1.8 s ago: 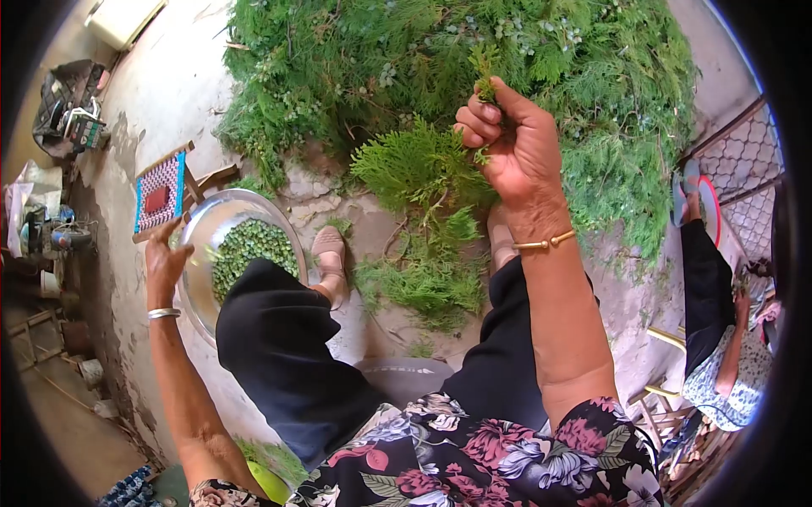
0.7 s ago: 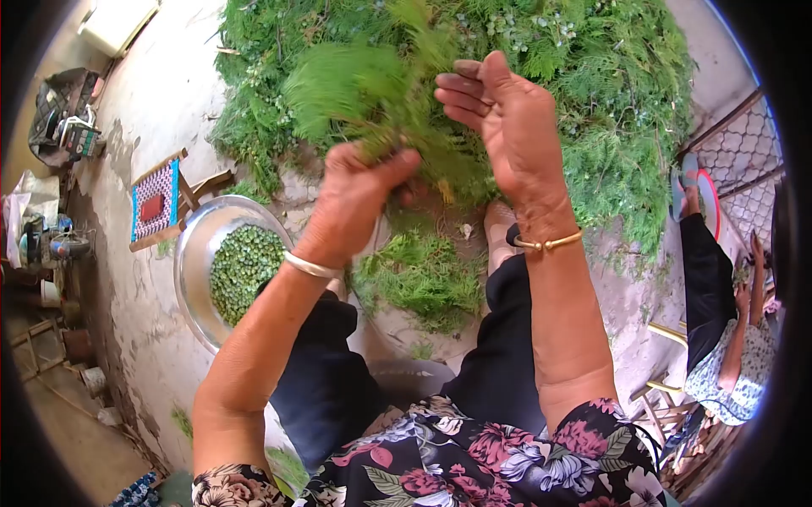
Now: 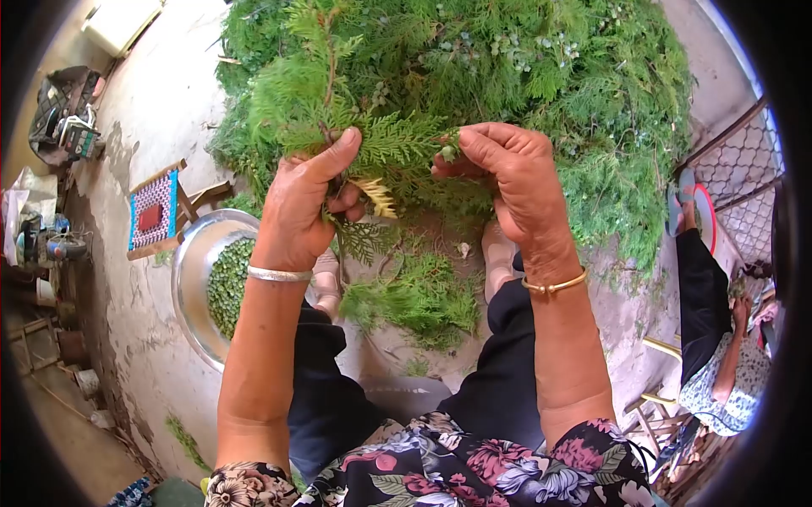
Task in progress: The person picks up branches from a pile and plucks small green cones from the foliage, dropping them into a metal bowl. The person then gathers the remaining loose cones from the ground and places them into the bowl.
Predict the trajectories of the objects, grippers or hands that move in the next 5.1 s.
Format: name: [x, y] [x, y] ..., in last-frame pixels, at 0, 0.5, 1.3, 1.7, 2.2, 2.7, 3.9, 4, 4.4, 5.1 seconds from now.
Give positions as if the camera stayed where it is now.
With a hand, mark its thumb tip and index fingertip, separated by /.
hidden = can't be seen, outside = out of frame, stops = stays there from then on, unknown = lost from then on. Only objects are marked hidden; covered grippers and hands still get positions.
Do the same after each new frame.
leafy cypress branch: [340, 127] [353, 138] [323, 135] [336, 153] [332, 150] [260, 188] [438, 141] [463, 138] [471, 134] [448, 159]
left hand: [352, 133]/[346, 154] [373, 155]/[367, 169] [334, 136]/[339, 158] [330, 127]/[336, 151] [307, 121]/[309, 146] [168, 134]/[184, 150] [396, 223]/[362, 215] [413, 229]/[388, 207] [410, 239]/[404, 210] [434, 247]/[434, 222]
right hand: [463, 131]/[451, 141] [511, 118]/[505, 129] [431, 154]/[416, 153] [435, 168]/[430, 183] [446, 172]/[416, 171] [402, 214]/[403, 233] [394, 175]/[406, 190] [396, 172]/[409, 187] [389, 185]/[394, 164] [525, 114]/[518, 120]

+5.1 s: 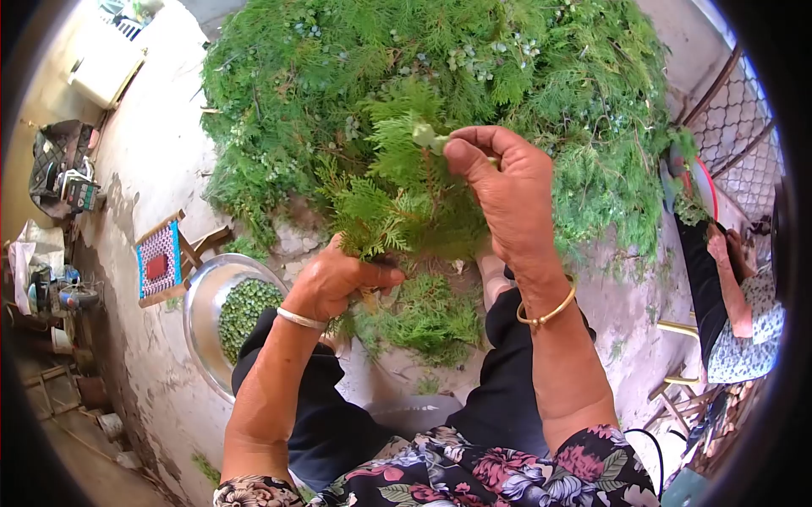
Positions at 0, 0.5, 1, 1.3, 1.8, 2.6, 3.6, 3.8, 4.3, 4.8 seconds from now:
leafy cypress branch: [400, 190] [407, 212] [395, 206] [375, 211] [337, 240] [436, 336] hidden hidden hidden hidden
bunch of stripped cypress sprigs: [421, 317] [421, 317] [421, 317] [421, 317] [421, 317] [421, 317] [421, 317] [421, 317] [421, 317] [436, 281]
left hand: [400, 274]/[399, 250] [412, 290]/[409, 259] [399, 280]/[395, 246] [353, 250]/[342, 223] [294, 248]/[287, 236] [371, 216]/[403, 214] [391, 292]/[374, 270] [396, 311]/[382, 290] [388, 321]/[379, 280] [445, 329]/[446, 306]
right hand: [454, 136]/[455, 141] [418, 168]/[441, 159] [459, 143]/[463, 140] [458, 145]/[453, 149] [524, 138]/[517, 152] [416, 202]/[386, 235] [540, 177]/[519, 192] [608, 207]/[595, 207] [480, 361]/[505, 340] [456, 317]/[448, 316]

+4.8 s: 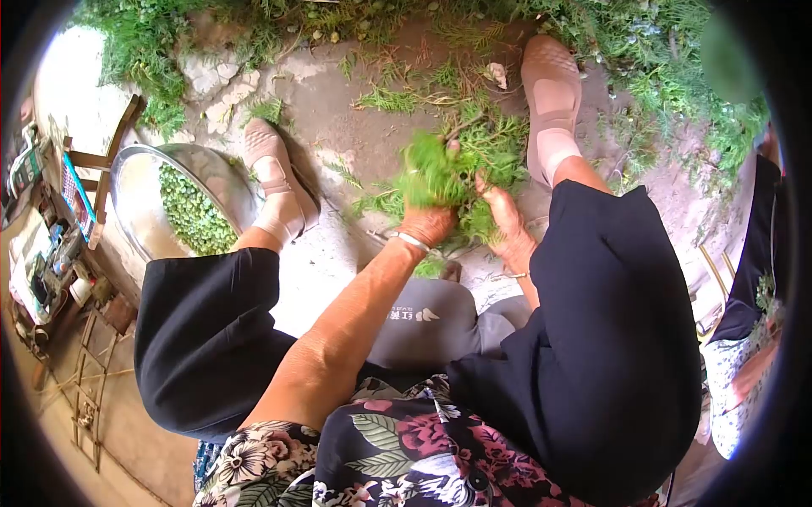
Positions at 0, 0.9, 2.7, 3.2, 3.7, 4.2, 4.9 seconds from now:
bunch of stripped cypress sprigs: [450, 171] [239, 362] hidden hidden hidden hidden hidden
left hand: [458, 194]/[463, 156] [202, 197]/[229, 128] [413, 443]/[408, 441] [292, 443]/[294, 442] [130, 305]/[97, 262] [331, 82]/[329, 74] [290, 26]/[279, 30]
right hand: [479, 184]/[465, 177] [607, 260]/[607, 243] [329, 304]/[320, 251] [311, 406]/[339, 331] outside [753, 221]/[744, 146] [547, 105]/[554, 60]

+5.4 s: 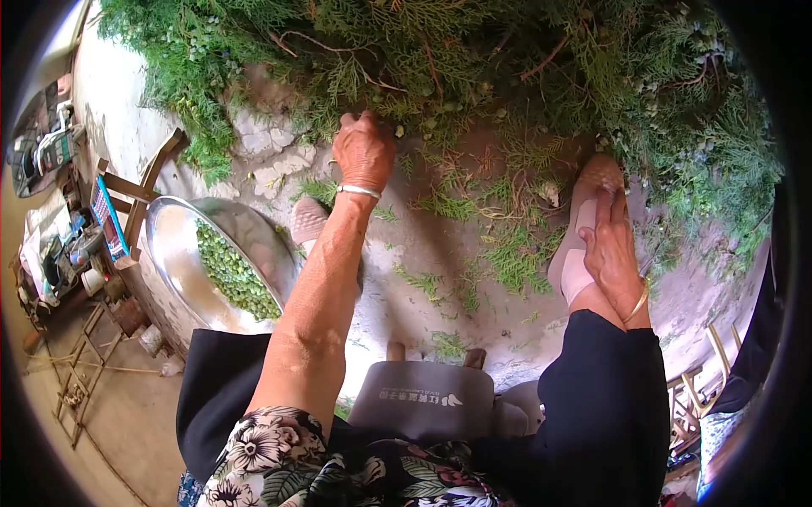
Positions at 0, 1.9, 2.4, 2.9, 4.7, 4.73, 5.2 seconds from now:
small cypress sprig: hidden hidden hidden hidden [436, 78] [433, 79] [424, 150]
left hand: [381, 129]/[372, 119] [385, 99]/[374, 96] [415, 147]/[415, 151] [421, 157]/[417, 150] [464, 94]/[435, 76] [464, 101]/[440, 83] [441, 201]/[439, 180]

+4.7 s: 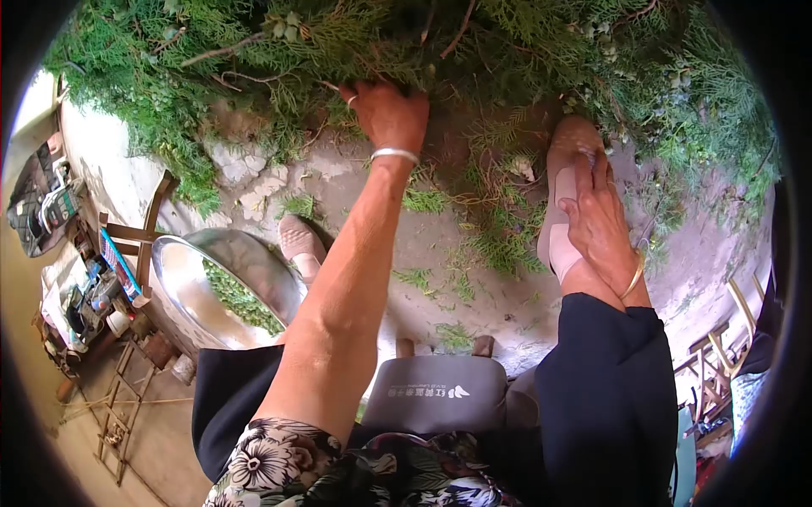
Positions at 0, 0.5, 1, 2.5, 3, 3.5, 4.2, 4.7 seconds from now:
small cypress sprig: [384, 76] [383, 149] [288, 190] [290, 182] stops
handful of green cones with leaf bits: hidden hidden hidden hidden [352, 192] [379, 201] [426, 216] [468, 231]
left hand: [413, 92]/[385, 79] [398, 199]/[391, 179] [221, 217]/[214, 204] [351, 198]/[348, 185] [355, 188]/[356, 182] [421, 169]/[416, 157] [418, 216]/[433, 208] [460, 220]/[471, 222]

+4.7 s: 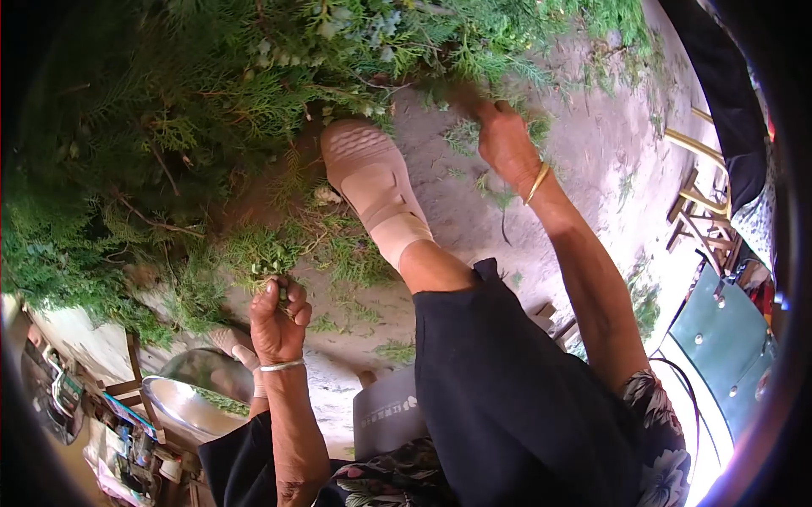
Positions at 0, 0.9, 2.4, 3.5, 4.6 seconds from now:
few loose green cones: [272, 262] [272, 262] [272, 262] [268, 280] hidden
left hand: [265, 286]/[278, 280] [274, 270]/[290, 265] [215, 406]/[212, 402] [259, 285]/[255, 280] [278, 269]/[272, 265]
right hand: [495, 123]/[481, 103] [440, 118]/[444, 105] [329, 222]/[310, 206] [329, 218]/[309, 205] [332, 216]/[310, 205]

